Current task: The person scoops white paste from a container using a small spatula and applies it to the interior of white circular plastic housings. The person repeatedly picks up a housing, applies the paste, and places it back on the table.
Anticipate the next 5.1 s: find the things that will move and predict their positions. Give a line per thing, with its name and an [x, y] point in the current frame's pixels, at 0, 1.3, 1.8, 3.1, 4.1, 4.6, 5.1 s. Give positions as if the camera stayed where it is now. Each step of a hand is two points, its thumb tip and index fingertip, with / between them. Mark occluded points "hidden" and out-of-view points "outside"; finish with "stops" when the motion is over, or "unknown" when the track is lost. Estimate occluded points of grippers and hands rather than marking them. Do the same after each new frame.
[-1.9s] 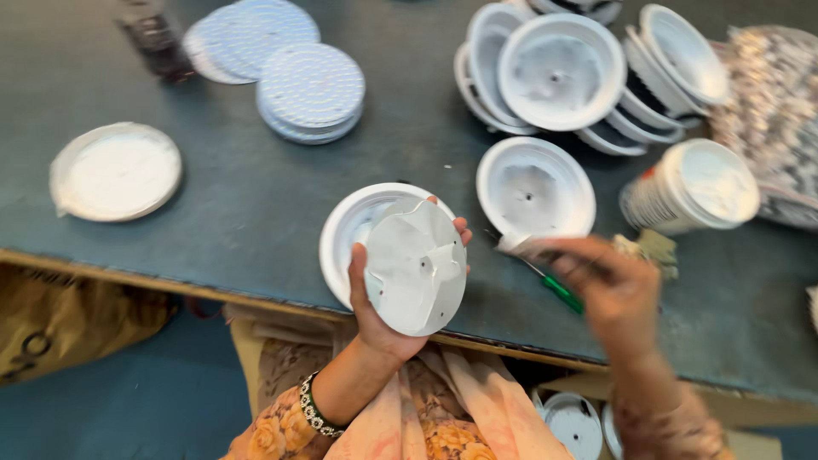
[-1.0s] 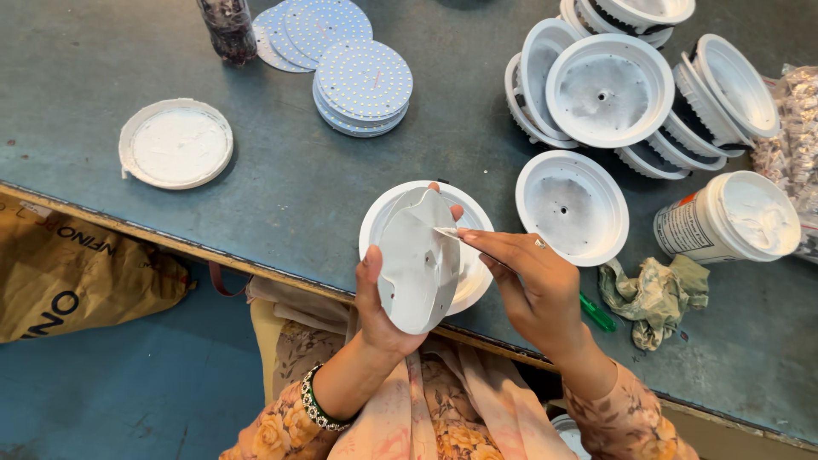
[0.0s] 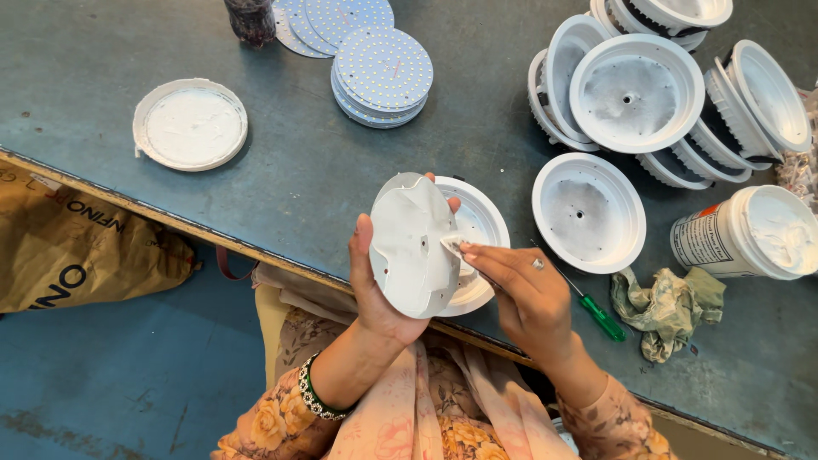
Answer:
small flat metal spatula: [455, 247] [491, 261] [482, 266] [557, 253] [602, 266] [619, 307] [630, 281]
round LED circuit board: [415, 245] [415, 229] [432, 229] [472, 246] [437, 98] outside hidden
white circular plastic housing: [463, 245] [463, 245] [463, 245] [463, 245] [468, 85] outside hidden
left hand: [354, 218]/[426, 182] [350, 204]/[435, 164] [385, 211]/[437, 165] [478, 301]/[486, 203] [399, 56]/[390, 44] outside [620, 82]/[605, 53]
right hand: [490, 269]/[471, 253] [516, 278]/[508, 258] [504, 274]/[491, 256] [588, 264]/[586, 248] [625, 269]/[621, 251] [645, 300]/[636, 284] [655, 282]/[647, 268]

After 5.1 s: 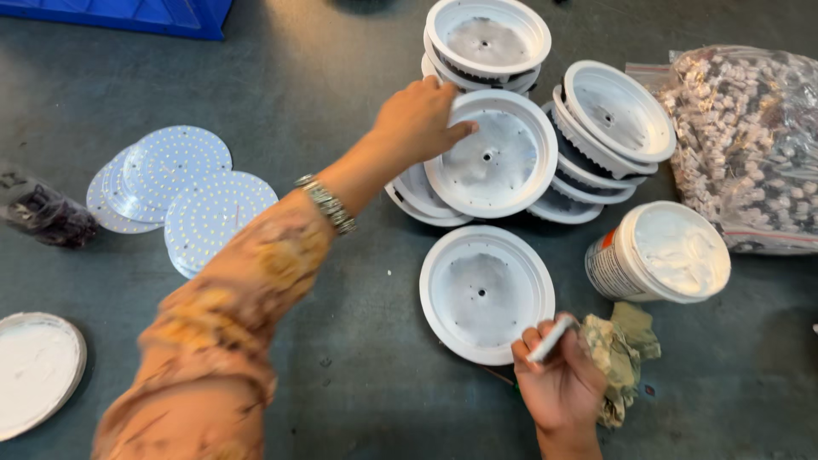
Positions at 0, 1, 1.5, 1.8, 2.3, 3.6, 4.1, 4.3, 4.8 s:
small flat metal spatula: [551, 339] [431, 364] [294, 376] [292, 376] [305, 438] [342, 396] [278, 402] [271, 422] [333, 439]
white circular plastic housing: [491, 153] [329, 386] [305, 427] [299, 431] [308, 419] [313, 422] [291, 434] [285, 441] [298, 432]
left hand: [474, 123]/[450, 96] [288, 318]/[296, 299] [278, 377]/[290, 339] [274, 384]/[284, 341] [272, 380]/[284, 340] [277, 381]/[288, 341] [263, 383]/[278, 345] stops
right hand: [575, 332]/[562, 321] [456, 378]/[440, 354] [331, 381]/[295, 375] [325, 388]/[293, 380] [351, 441]/[310, 440] [369, 392]/[342, 385] [302, 406]/[283, 400] [309, 435]/[278, 429] [377, 449]/[341, 457]

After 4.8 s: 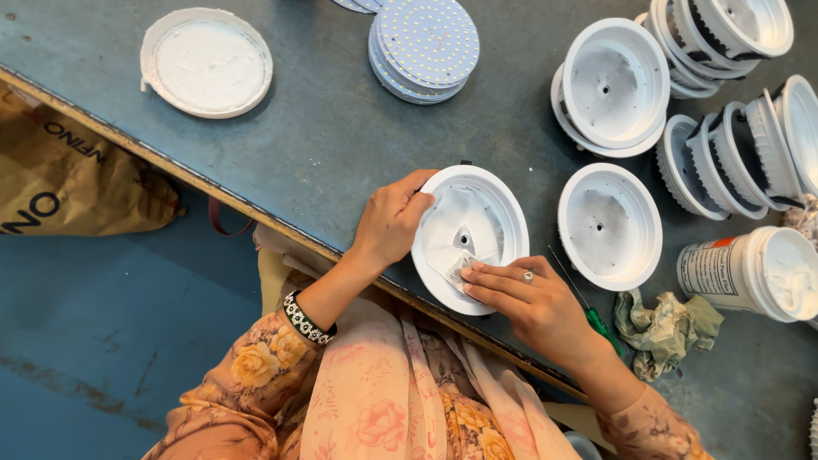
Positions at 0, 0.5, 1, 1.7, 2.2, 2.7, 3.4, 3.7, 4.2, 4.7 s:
small flat metal spatula: [463, 270] [593, 249] outside outside outside outside [484, 212] [488, 202] [456, 225] [497, 225]
left hand: [428, 195]/[444, 176] [427, 198]/[441, 180] [417, 199]/[429, 184] [417, 197]/[429, 184] [419, 200]/[431, 188] [450, 195]/[452, 179] [451, 196]/[460, 177] [447, 195]/[457, 176] stops
right hand: [497, 296]/[469, 285] [640, 274]/[624, 255] outside outside outside outside [495, 238]/[490, 215] [495, 212]/[491, 202] [476, 249]/[462, 226] [513, 239]/[502, 221]

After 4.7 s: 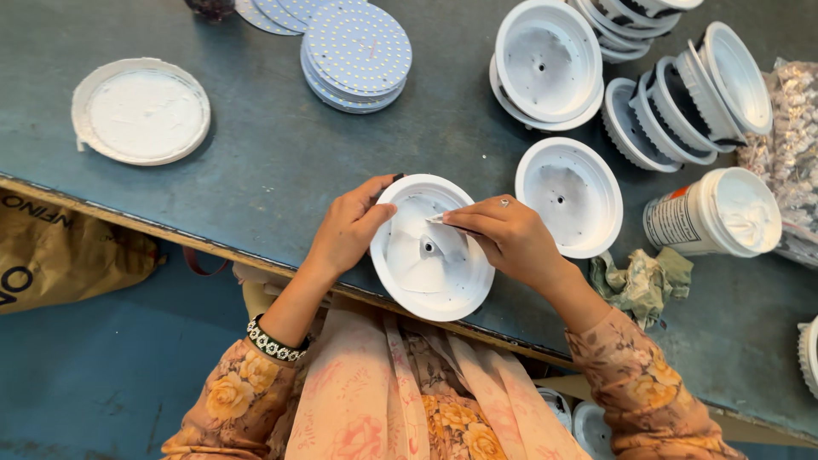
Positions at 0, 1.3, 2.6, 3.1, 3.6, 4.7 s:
small flat metal spatula: [445, 224] [436, 225] [455, 250] [425, 239] [507, 220] [510, 224]
white circular plastic housing: [432, 247] [429, 243] [435, 229] [432, 227] [432, 228] [450, 236]
round LED circuit board: [358, 50] [358, 50] [358, 50] [358, 50] [358, 50] [336, 88]
left hand: [388, 207]/[398, 181] [390, 207]/[397, 177] [384, 202]/[383, 169] [385, 204]/[381, 163] [384, 200]/[374, 171] [283, 64]/[328, 14]
right hand: [463, 234]/[447, 219] [454, 230]/[441, 218] [471, 260]/[461, 246] [446, 255]/[437, 240] [524, 221]/[517, 208] [532, 227]/[521, 212]

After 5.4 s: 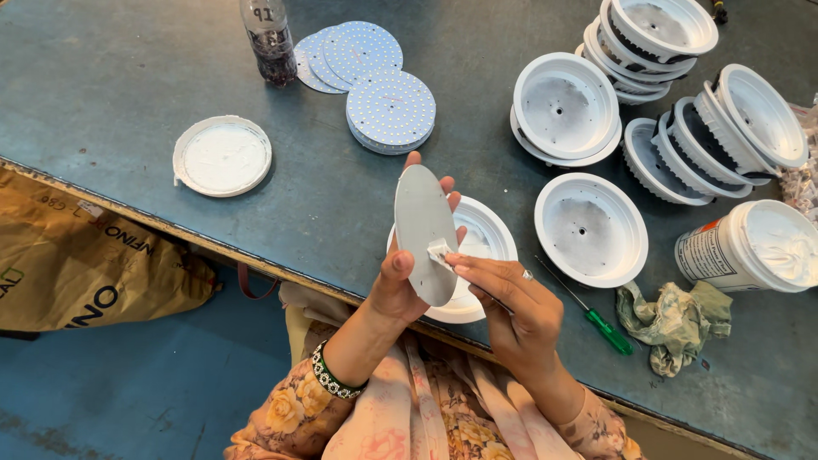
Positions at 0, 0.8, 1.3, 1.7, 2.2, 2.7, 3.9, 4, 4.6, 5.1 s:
small flat metal spatula: [442, 256] [457, 244] [447, 236] [477, 227] [482, 234] [489, 239] [440, 262] [437, 264] [417, 277] [451, 314]
round LED circuit board: [426, 235] [424, 243] [437, 260] [435, 252] [438, 268] [445, 268] [428, 255] [426, 254] [421, 253] [414, 248]
left hand: [405, 255]/[412, 162] [373, 240]/[430, 174] [419, 285]/[434, 188] [398, 265]/[429, 181] [429, 319]/[431, 189] [470, 341]/[437, 198] [408, 293]/[424, 205] [402, 291]/[423, 203] [374, 262]/[420, 204] [363, 256]/[420, 191]
right hand: [468, 282]/[460, 262] [491, 263]/[481, 241] [462, 272]/[453, 242] [495, 251]/[487, 220] [495, 241]/[491, 222] [488, 240]/[477, 222] [450, 278]/[439, 250] [449, 282]/[436, 256] [453, 313]/[433, 289] [481, 333]/[470, 311]

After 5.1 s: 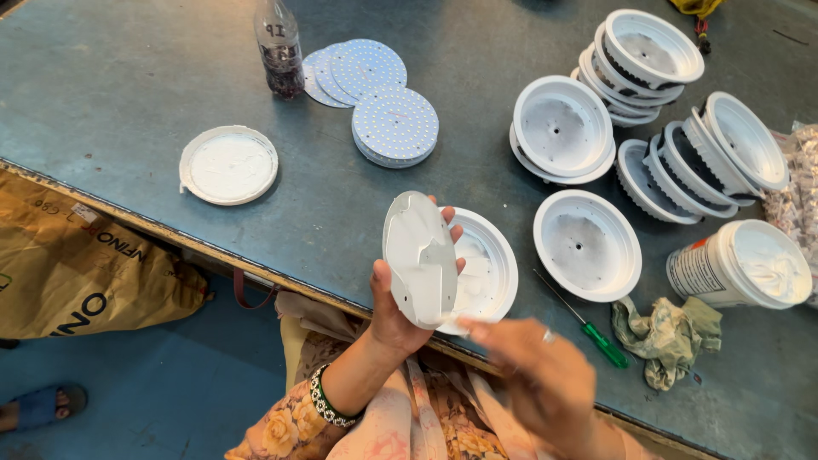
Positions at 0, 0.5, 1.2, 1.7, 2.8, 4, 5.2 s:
small flat metal spatula: [458, 325] [455, 265] [455, 287] [463, 261] [466, 261] [492, 320] [492, 320]
round LED circuit board: [419, 259] [441, 273] [420, 268] [428, 269] [423, 254] [422, 264] [442, 285]
green-handled screwdriver: [589, 328] [589, 328] [589, 328] [589, 328] [589, 328] [591, 335] [527, 367]
left hand: [373, 267]/[427, 204] [400, 275]/[456, 217] [362, 244]/[439, 209] [380, 236]/[453, 216] [368, 225]/[438, 197] [359, 243]/[445, 205] [401, 293]/[477, 221]
right hand: [487, 344]/[477, 321] [484, 297]/[472, 273] [467, 321]/[455, 298] [485, 282]/[478, 263] [489, 277]/[478, 260] [597, 345]/[610, 330] [529, 382]/[540, 359]

